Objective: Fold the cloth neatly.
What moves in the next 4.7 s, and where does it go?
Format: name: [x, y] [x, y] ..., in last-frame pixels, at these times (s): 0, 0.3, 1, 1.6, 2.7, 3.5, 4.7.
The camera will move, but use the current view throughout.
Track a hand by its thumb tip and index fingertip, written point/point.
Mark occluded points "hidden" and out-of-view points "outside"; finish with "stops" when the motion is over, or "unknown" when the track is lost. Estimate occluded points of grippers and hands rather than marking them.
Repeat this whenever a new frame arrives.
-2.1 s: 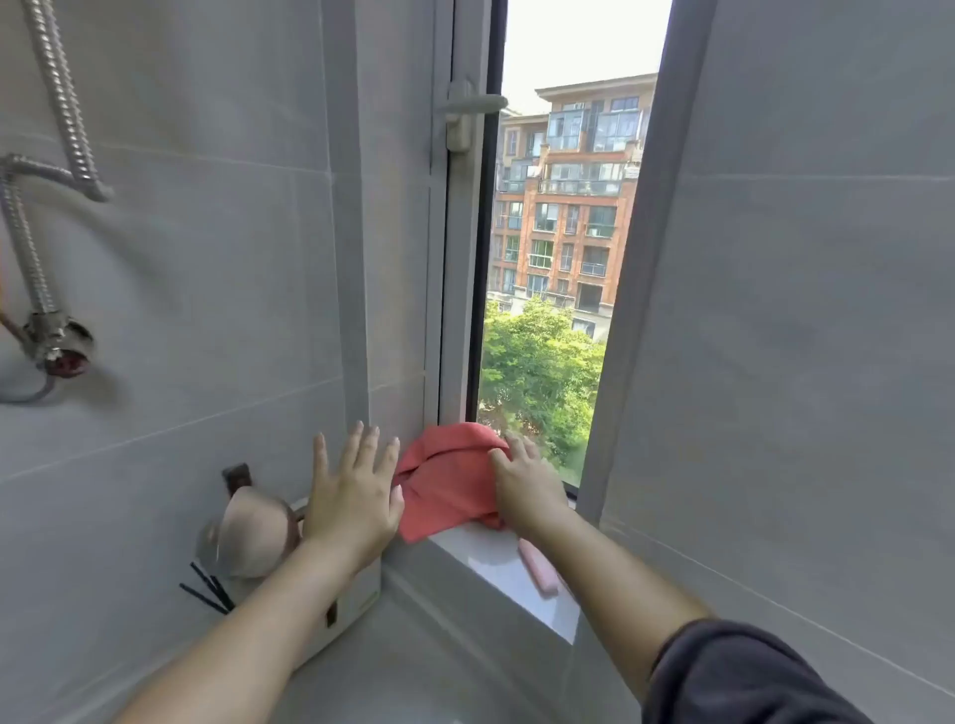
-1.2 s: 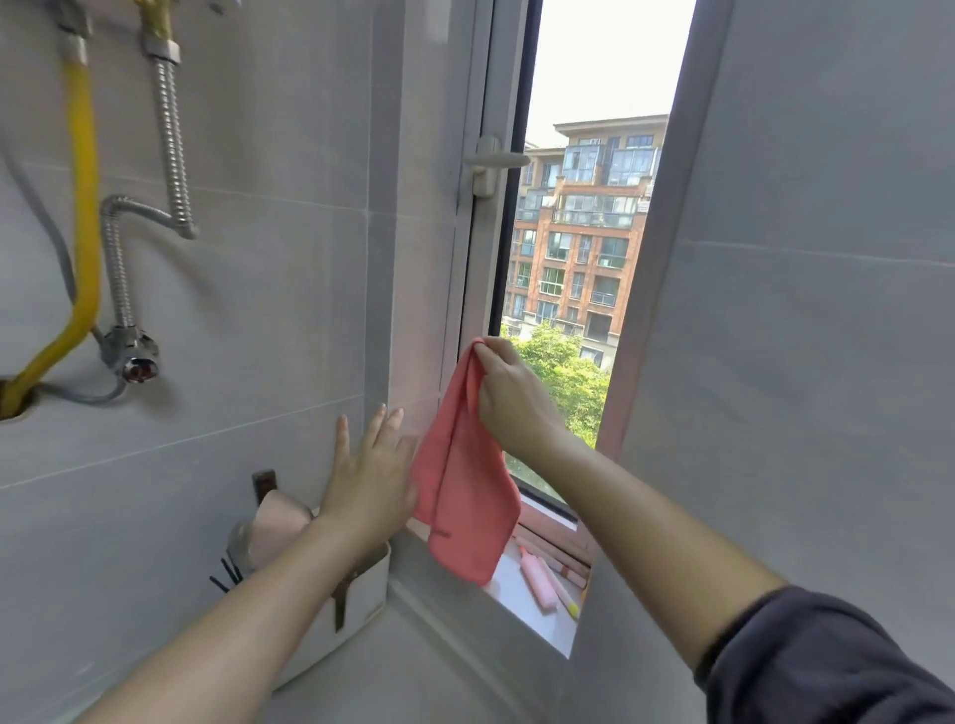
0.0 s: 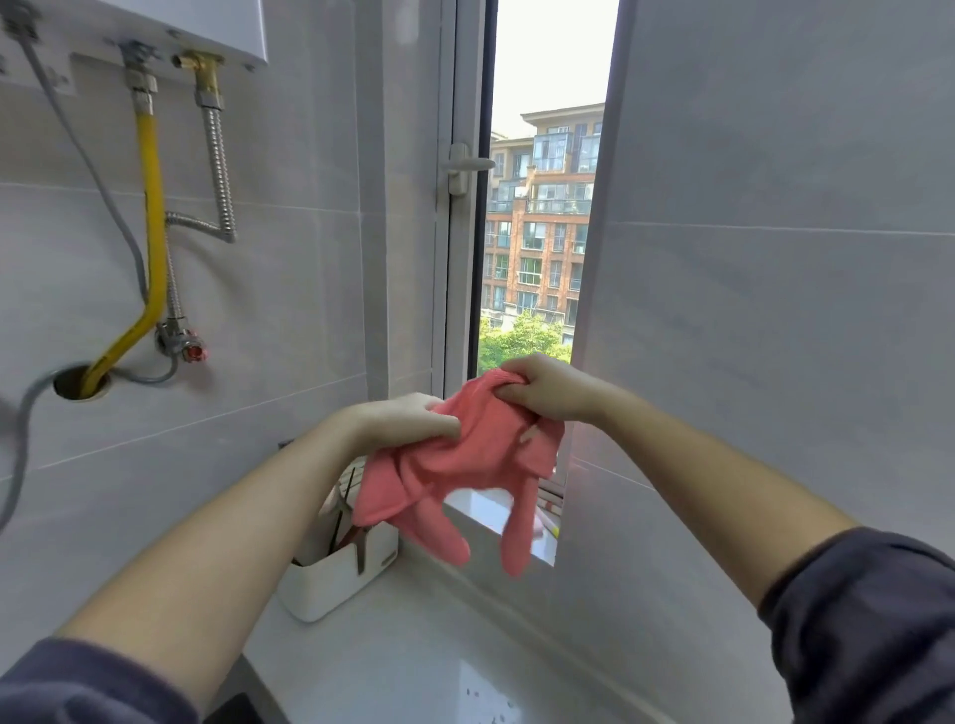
pink cloth: [466, 452] [444, 487] [475, 460] [485, 488] [467, 507] [459, 509] [488, 565]
left hand: [456, 438]/[458, 442] [464, 390]/[467, 407] [420, 370]/[446, 388] [369, 468]/[386, 468] [378, 435]/[391, 432] [350, 446]/[345, 456] [481, 479]/[495, 484]
right hand: [496, 385]/[498, 398] [538, 438]/[533, 439] [580, 435]/[508, 444] [560, 413]/[553, 422] [569, 475]/[566, 482] [561, 450]/[575, 473] [497, 464]/[486, 482]

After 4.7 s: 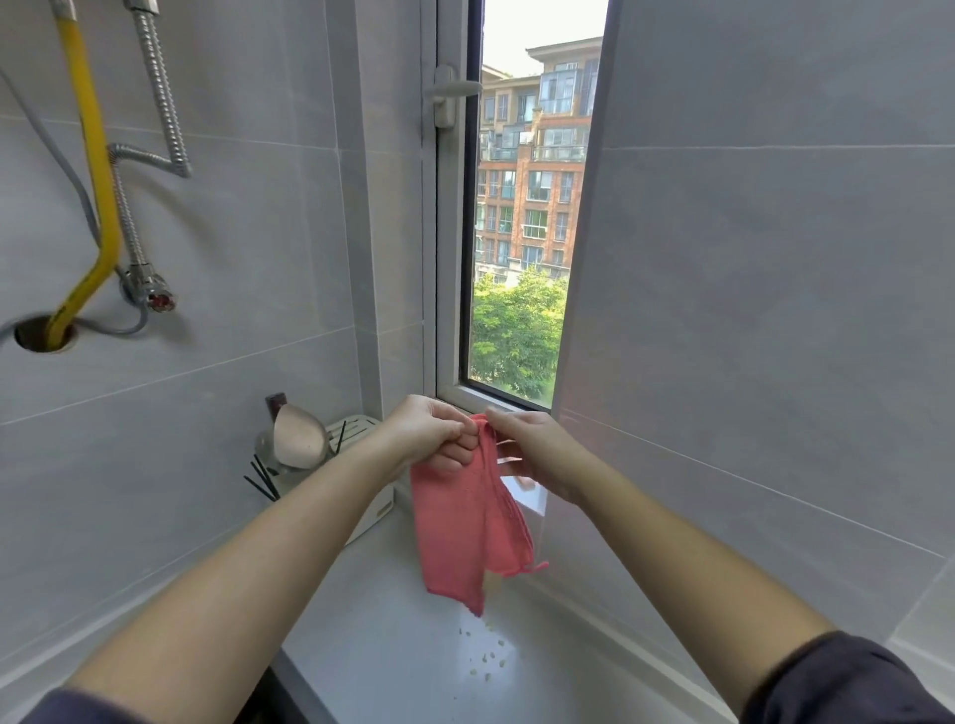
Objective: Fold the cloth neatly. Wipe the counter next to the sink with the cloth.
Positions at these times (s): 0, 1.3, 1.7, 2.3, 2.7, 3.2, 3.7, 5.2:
pink cloth: [469, 515] [492, 487] [484, 449] [460, 529] [389, 521] [382, 538] [378, 545] [340, 566]
left hand: [463, 430]/[477, 435] [444, 446]/[462, 462] [458, 457]/[441, 424] [412, 545]/[399, 538] [332, 580]/[330, 575] [302, 580]/[308, 576] [301, 585]/[309, 579] [272, 604]/[289, 568]
right hand: [478, 415]/[467, 433] [527, 443]/[529, 459] [543, 429]/[501, 433] [470, 535]/[461, 529] [395, 528]/[380, 512] [394, 526]/[382, 524] [393, 534]/[377, 525] [353, 556]/[349, 549]

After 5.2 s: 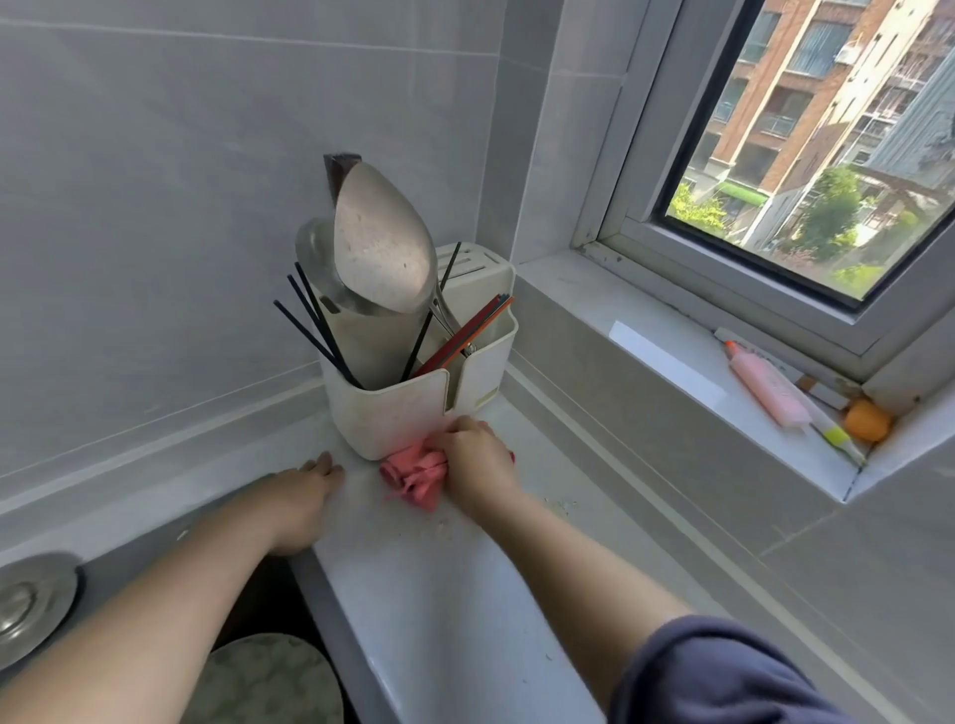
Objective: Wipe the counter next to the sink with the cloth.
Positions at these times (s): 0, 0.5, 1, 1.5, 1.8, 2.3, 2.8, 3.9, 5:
pink cloth: [419, 469] [405, 495] [420, 548] [421, 563] [338, 535] [287, 512] [373, 552] [512, 482] [568, 529]
left hand: [319, 501]/[346, 451] [302, 488]/[352, 452] [292, 478]/[347, 449] [283, 480]/[334, 450] [280, 501]/[336, 454] [214, 464]/[259, 445] [250, 481]/[279, 448] [436, 507]/[378, 452] [397, 489]/[364, 454]
right hand: [440, 460]/[433, 446] [425, 481]/[402, 465] [435, 512]/[415, 515] [440, 538]/[405, 530] [363, 516]/[337, 495] [305, 492]/[280, 467] [385, 532]/[368, 531] [539, 466]/[523, 461] [605, 504]/[593, 518]

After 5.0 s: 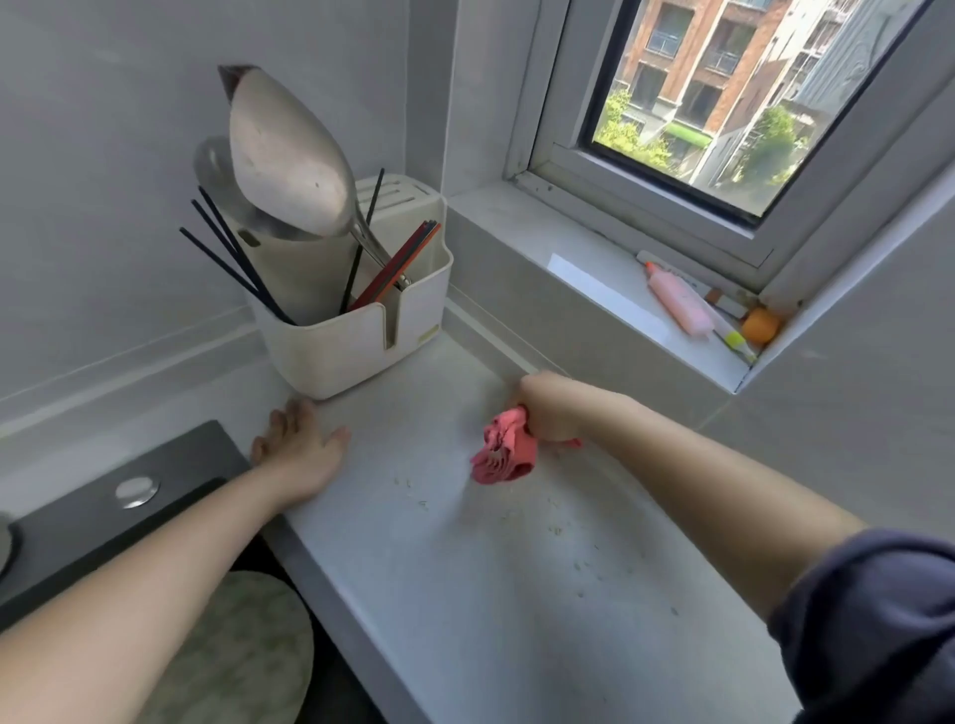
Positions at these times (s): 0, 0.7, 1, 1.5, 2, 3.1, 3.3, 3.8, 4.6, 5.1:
pink cloth: [506, 446] [362, 427] [382, 482] [378, 523] [333, 517] [490, 455] [537, 498] [433, 427] [533, 478] [507, 480]
left hand: [340, 425]/[304, 396] [261, 450]/[295, 400] [251, 444]/[278, 397] [236, 460]/[279, 407] [230, 463]/[268, 407] [368, 443]/[399, 395] [368, 449]/[393, 406] [365, 433]/[395, 399] [401, 447]/[425, 403] [399, 459]/[418, 415]
right hand: [539, 420]/[528, 434] [388, 414]/[367, 409] [410, 444]/[392, 449] [403, 476]/[381, 488] [353, 501]/[318, 494] [514, 448]/[488, 440] [581, 464]/[571, 477] [446, 424]/[423, 416] [550, 466]/[535, 468] [534, 478]/[515, 469]

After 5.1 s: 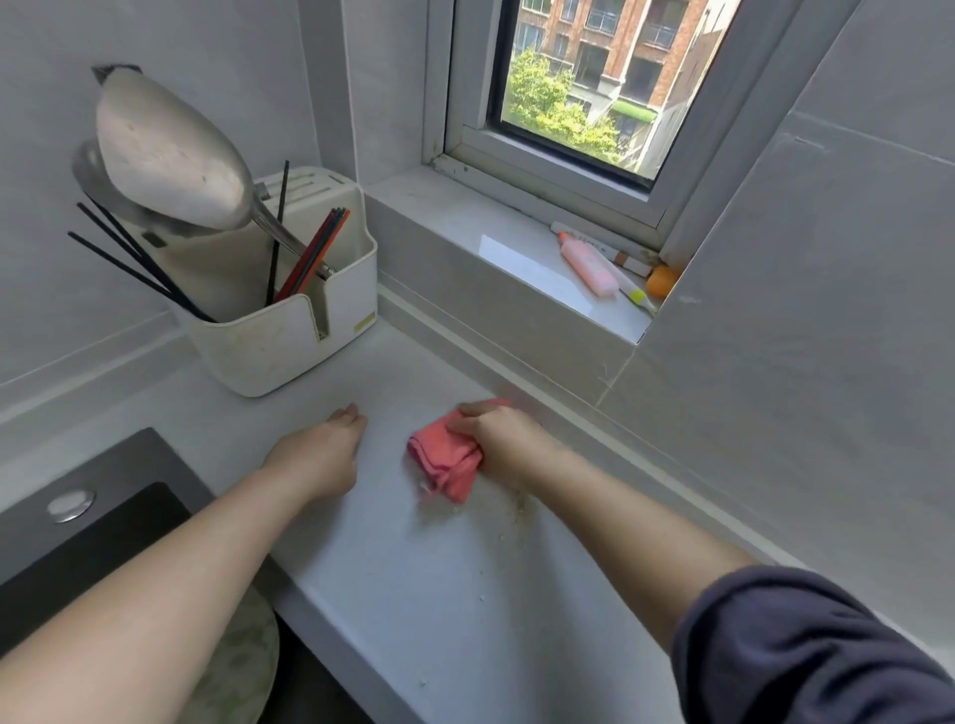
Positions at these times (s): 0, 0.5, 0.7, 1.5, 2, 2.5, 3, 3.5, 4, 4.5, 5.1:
pink cloth: [449, 452] [471, 457] [413, 459] [440, 521] [323, 499] [300, 542] [367, 598] [435, 655] [470, 715] [508, 702] [521, 552]
left hand: [345, 444]/[362, 402] [314, 458]/[341, 413] [292, 468]/[329, 418] [267, 469]/[319, 424] [252, 448]/[298, 394] [270, 447]/[279, 409] [318, 478]/[317, 433] [368, 494]/[364, 445] [374, 510]/[368, 460] [398, 503]/[393, 455] [416, 482]/[411, 436]
right hand: [473, 447]/[457, 442] [512, 440]/[500, 454] [426, 453]/[407, 443] [468, 487]/[456, 496] [341, 480]/[319, 472] [325, 520]/[295, 517] [383, 564]/[352, 568] [453, 631]/[414, 644] [477, 693]/[451, 712] [506, 685]/[488, 695] [526, 536]/[506, 545]

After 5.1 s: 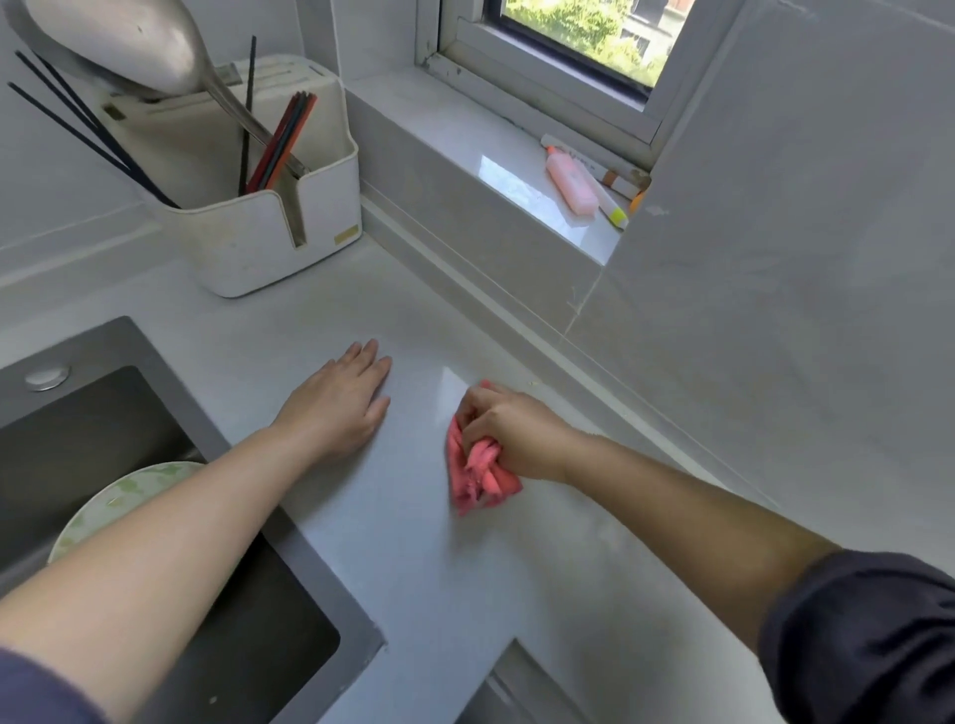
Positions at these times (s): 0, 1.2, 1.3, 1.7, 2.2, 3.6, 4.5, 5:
pink cloth: [479, 464] [572, 483] [550, 464] [466, 398] [468, 419] [469, 532] [551, 474] [435, 355]
left hand: [385, 390]/[386, 348] [416, 389]/[434, 379] [403, 391]/[429, 362] [379, 428]/[387, 367] [370, 456]/[371, 352] [342, 456]/[355, 389] [406, 429]/[417, 363] [397, 406]/[386, 347]
right hand: [485, 450]/[465, 456] [612, 452]/[610, 469] [590, 432]/[581, 450] [493, 395]/[460, 383] [489, 414]/[462, 413] [480, 504]/[451, 502] [572, 434]/[564, 453] [440, 352]/[420, 338]

